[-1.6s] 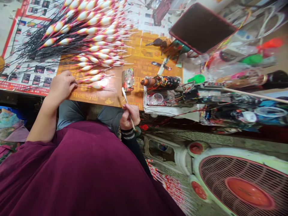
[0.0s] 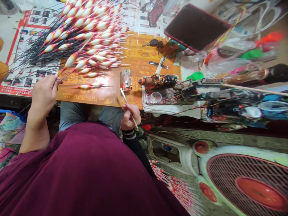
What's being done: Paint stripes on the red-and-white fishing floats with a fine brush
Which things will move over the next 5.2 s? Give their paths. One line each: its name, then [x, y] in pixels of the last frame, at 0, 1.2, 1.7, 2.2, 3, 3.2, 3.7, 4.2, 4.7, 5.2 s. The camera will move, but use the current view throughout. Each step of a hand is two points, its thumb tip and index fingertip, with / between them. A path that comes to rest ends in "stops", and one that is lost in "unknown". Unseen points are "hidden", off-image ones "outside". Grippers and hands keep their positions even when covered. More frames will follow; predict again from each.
fine white-tipped paintbrush: [129, 108] [149, 116] [174, 123] outside [194, 168] [187, 152] [178, 148] [171, 140] [174, 140] [145, 143]
red-and-white fishing float: [72, 60] hidden hidden outside hidden hidden hidden hidden hidden hidden
right hand: [127, 110]/[124, 106] [125, 116]/[170, 122] [147, 120]/[187, 136] outside [191, 170]/[183, 166] [182, 155]/[175, 153] [174, 151]/[170, 150] [167, 142]/[165, 142] [168, 144]/[165, 142] [141, 147]/[139, 141]

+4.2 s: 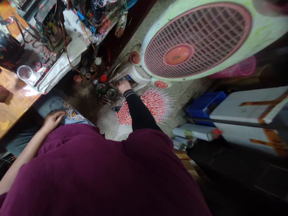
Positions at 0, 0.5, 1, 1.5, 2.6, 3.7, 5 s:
fine white-tipped paintbrush: [118, 81] [118, 81] [102, 107] [68, 112] [4, 123] [5, 119] [3, 121]
left hand: [63, 115]/[65, 115] [64, 116]/[66, 115] [54, 133]/[58, 129] outside outside outside outside
right hand: [118, 86]/[118, 86] [118, 88]/[116, 87] [103, 112]/[99, 109] [71, 117]/[60, 121] [12, 130]/outside [14, 127]/[0, 129] [14, 129]/outside

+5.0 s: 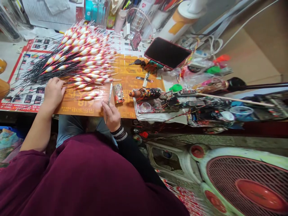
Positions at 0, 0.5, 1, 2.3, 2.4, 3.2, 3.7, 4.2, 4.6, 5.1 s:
small bunch of red-and-white fishing floats: hidden [90, 79] [90, 79] [90, 79] [90, 79] [95, 80] [96, 80] [92, 73] [87, 83] [87, 83]
left hand: [66, 87]/[67, 86] [74, 89]/[75, 90] [75, 77]/[77, 73] [74, 73]/[74, 72] [74, 77]/[72, 77] [85, 80]/[85, 80] [84, 81]/[82, 81] [76, 77]/[74, 77] [67, 89]/[70, 88] [80, 102]/[79, 91]

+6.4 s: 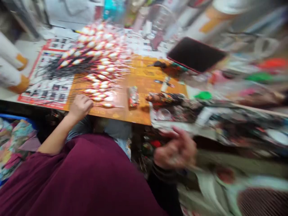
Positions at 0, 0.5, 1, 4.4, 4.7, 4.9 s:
red-and-white fishing float: [107, 105] [117, 111] [114, 102] [117, 108] [116, 101] [120, 95]
left hand: [95, 104]/[94, 106] [102, 112]/[102, 111] [99, 104]/[99, 106] [100, 108]/[100, 109] [99, 102]/[100, 101] [102, 97]/[101, 96]

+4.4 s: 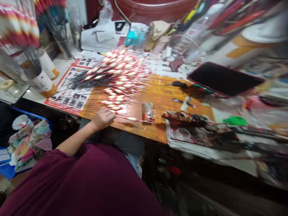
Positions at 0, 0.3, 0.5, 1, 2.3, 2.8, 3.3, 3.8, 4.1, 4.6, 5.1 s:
fine white-tipped paintbrush: hidden outside outside [159, 134] [150, 128] [148, 128] [147, 128] [148, 128] [151, 130] [151, 135] [155, 135]
red-and-white fishing float: [131, 119] [131, 113] [136, 108] [141, 105] [143, 105] [142, 106] [143, 105] [143, 105] [142, 105] hidden hidden
left hand: [115, 117]/[114, 118] [114, 111]/[115, 111] [118, 107]/[116, 107] [121, 103]/[121, 104] [124, 104]/[121, 105] [125, 104]/[121, 105] [126, 104]/[121, 105] [125, 104]/[121, 105] [126, 104]/[123, 105] [102, 103]/[100, 102] [99, 100]/[97, 100]

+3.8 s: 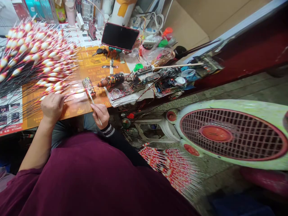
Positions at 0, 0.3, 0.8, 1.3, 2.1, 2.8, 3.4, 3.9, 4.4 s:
fine white-tipped paintbrush: [94, 107] [96, 108] [98, 112] [99, 111] [99, 109] [95, 107] stops
red-and-white fishing float: hidden hidden hidden [60, 95] [79, 90] stops
left hand: [65, 97]/[64, 100] [67, 97]/[66, 99] [43, 107]/[41, 107] [38, 107]/[37, 107] [56, 98]/[55, 99] [60, 98]/[61, 99] stops
right hand: [93, 113]/[89, 105] [95, 113]/[91, 106] [97, 114]/[93, 111] [99, 112]/[94, 110] [98, 111]/[94, 107] [94, 112]/[90, 105] stops

